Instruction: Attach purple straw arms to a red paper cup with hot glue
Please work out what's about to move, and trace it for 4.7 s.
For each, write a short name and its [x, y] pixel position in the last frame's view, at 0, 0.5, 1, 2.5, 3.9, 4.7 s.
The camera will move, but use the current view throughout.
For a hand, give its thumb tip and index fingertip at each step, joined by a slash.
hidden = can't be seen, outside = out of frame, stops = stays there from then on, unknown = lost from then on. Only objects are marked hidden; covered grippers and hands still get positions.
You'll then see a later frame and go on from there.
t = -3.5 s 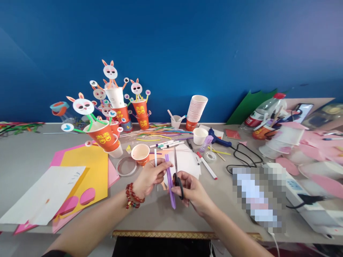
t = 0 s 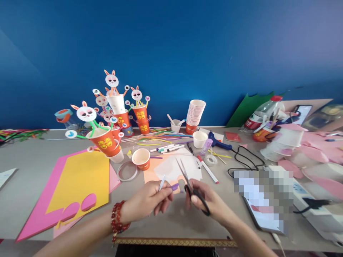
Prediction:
black-handled scissors: [190, 187] [186, 199] [186, 197] [183, 197] [193, 190] [193, 190]
purple straw pieces: [171, 188] [173, 185] [172, 183] [172, 184] [163, 177] [166, 188]
short white straw: [161, 187] [164, 185] [163, 183] [161, 184] [157, 179] [162, 177]
left hand: [172, 187]/[171, 202] [174, 184]/[175, 197] [173, 183]/[172, 196] [173, 183]/[170, 198] [160, 161]/[164, 168] [171, 175]/[172, 181]
right hand: [189, 196]/[190, 196] [185, 212]/[187, 207] [184, 211]/[191, 207] [182, 208]/[193, 207] [174, 191]/[174, 191] [183, 174]/[178, 179]

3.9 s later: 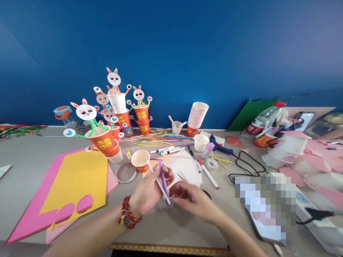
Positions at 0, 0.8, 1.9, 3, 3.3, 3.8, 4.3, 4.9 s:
purple straw pieces: [164, 182] [167, 194] [165, 197] [165, 195] [165, 196] [165, 196] [165, 197] [166, 201]
short white straw: [159, 183] [163, 181] [164, 195] [164, 197] [164, 197] [165, 198] [165, 198] [166, 202]
left hand: [162, 165]/[166, 172] [173, 181]/[174, 187] [170, 174]/[170, 184] [173, 178]/[177, 188] [174, 178]/[177, 188] [174, 178]/[177, 187] [173, 177]/[177, 185] [176, 181]/[178, 189]
right hand: [175, 197]/[175, 196] [185, 180]/[179, 184] [170, 179]/[173, 180] [171, 174]/[174, 173] [171, 176]/[173, 175] [171, 176]/[173, 177] [171, 176]/[173, 177] [170, 178]/[171, 179]

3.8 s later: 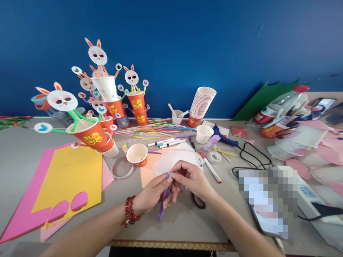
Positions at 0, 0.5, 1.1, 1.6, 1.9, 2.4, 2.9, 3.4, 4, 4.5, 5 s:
purple straw pieces: [164, 196] [164, 197] [165, 201] [165, 202] [168, 199] [168, 200] [169, 196] [168, 197] [175, 183] [178, 191] [179, 190]
short white straw: [164, 198] [164, 198] [165, 202] [164, 203] [168, 201] [168, 199] [168, 198] [168, 197] hidden hidden [179, 191]
red paper cup: [137, 155] [137, 155] [137, 155] [137, 155] [137, 155] [137, 155] [137, 155] [137, 155] [138, 156] [162, 179] [164, 180]
left hand: [173, 177]/[177, 185] [173, 175]/[177, 183] [176, 179]/[179, 187] [177, 182]/[179, 188] [178, 184]/[181, 191] [177, 184]/[179, 191] [177, 182]/[179, 188] [177, 182]/[178, 189] [143, 160]/[135, 139] [167, 180]/[167, 154] [169, 177]/[168, 158]
right hand: [171, 174]/[172, 174] [171, 174]/[173, 174] [169, 176]/[171, 177] [171, 176]/[175, 179] [173, 173]/[176, 175] [170, 174]/[174, 175] [170, 173]/[171, 173] [169, 173]/[172, 177] [181, 163]/[185, 168] [178, 169]/[183, 174] [179, 166]/[185, 172]

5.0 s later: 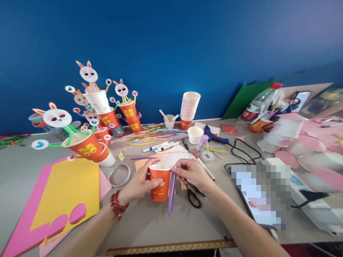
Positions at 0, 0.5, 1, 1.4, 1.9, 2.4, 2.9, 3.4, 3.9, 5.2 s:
purple straw pieces: [172, 191] [173, 188] [173, 189] [173, 188] [173, 189] [172, 188] [171, 190] [167, 193] [167, 193] [164, 196]
red paper cup: [159, 183] [160, 184] [160, 184] [160, 184] [160, 184] [139, 153] [130, 148] stops
left hand: [162, 179]/[161, 161] [162, 183]/[161, 161] [163, 183]/[162, 161] [163, 183]/[162, 161] [163, 183]/[162, 162] [143, 158]/[134, 141] [135, 152]/[124, 139] [172, 188]/[172, 174] [174, 185]/[177, 192] [169, 180]/[179, 189]
right hand: [170, 168]/[177, 173] [173, 166]/[179, 172] [172, 166]/[179, 172] [173, 166]/[180, 172] [173, 165]/[180, 172] [173, 165]/[181, 171] [171, 167]/[179, 173] [167, 171]/[176, 176] [166, 170]/[175, 175] [164, 172]/[168, 178]

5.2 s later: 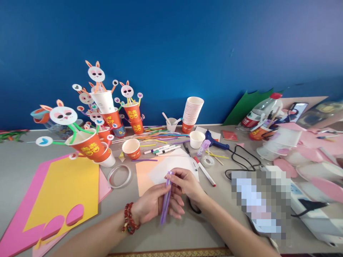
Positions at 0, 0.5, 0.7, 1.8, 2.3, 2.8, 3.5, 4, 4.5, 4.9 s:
purple straw pieces: [166, 199] [164, 197] [163, 194] [161, 186] [161, 187] [163, 201] [45, 189] [42, 187] [39, 185] [179, 144]
long white straw: hidden hidden hidden hidden hidden [158, 137] [167, 162] [170, 159] [172, 156] [208, 142]
left hand: [172, 183]/[181, 193] [172, 184]/[173, 194] [171, 182]/[172, 191] [168, 177]/[170, 186] [168, 178]/[170, 186] [170, 205]/[169, 206] [55, 182]/[67, 182] unknown
right hand: [166, 175]/[170, 182] [165, 175]/[169, 182] [165, 174]/[168, 179] [173, 132]/[173, 135] [154, 141]/[154, 136] [174, 141]/[174, 144] [180, 177]/[184, 182] unknown

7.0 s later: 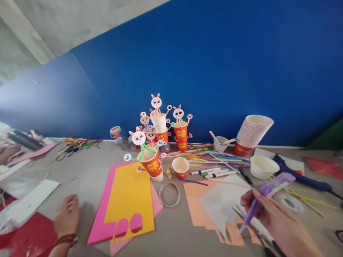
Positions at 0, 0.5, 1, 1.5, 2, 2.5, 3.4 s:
purple straw pieces: [256, 204] [253, 195] [239, 208] [291, 245] [283, 237] [286, 242] [294, 250]
long white straw: [261, 203] [257, 198] [248, 193] [290, 241] [292, 251] [290, 248] [297, 255]
white paper sheet with markings: [33, 202] [82, 206] [120, 208] [268, 246] [236, 251] [133, 196] [132, 199]
large thin tape roll: [170, 194] [170, 194] [170, 194] [170, 194] [170, 194] [170, 194] [144, 203]
right hand: [253, 191]/[246, 200] [249, 183]/[245, 188] [231, 193]/[229, 206] [277, 242]/[267, 240] [265, 234]/[252, 228] [265, 236]/[248, 230] [271, 242]/[254, 241]

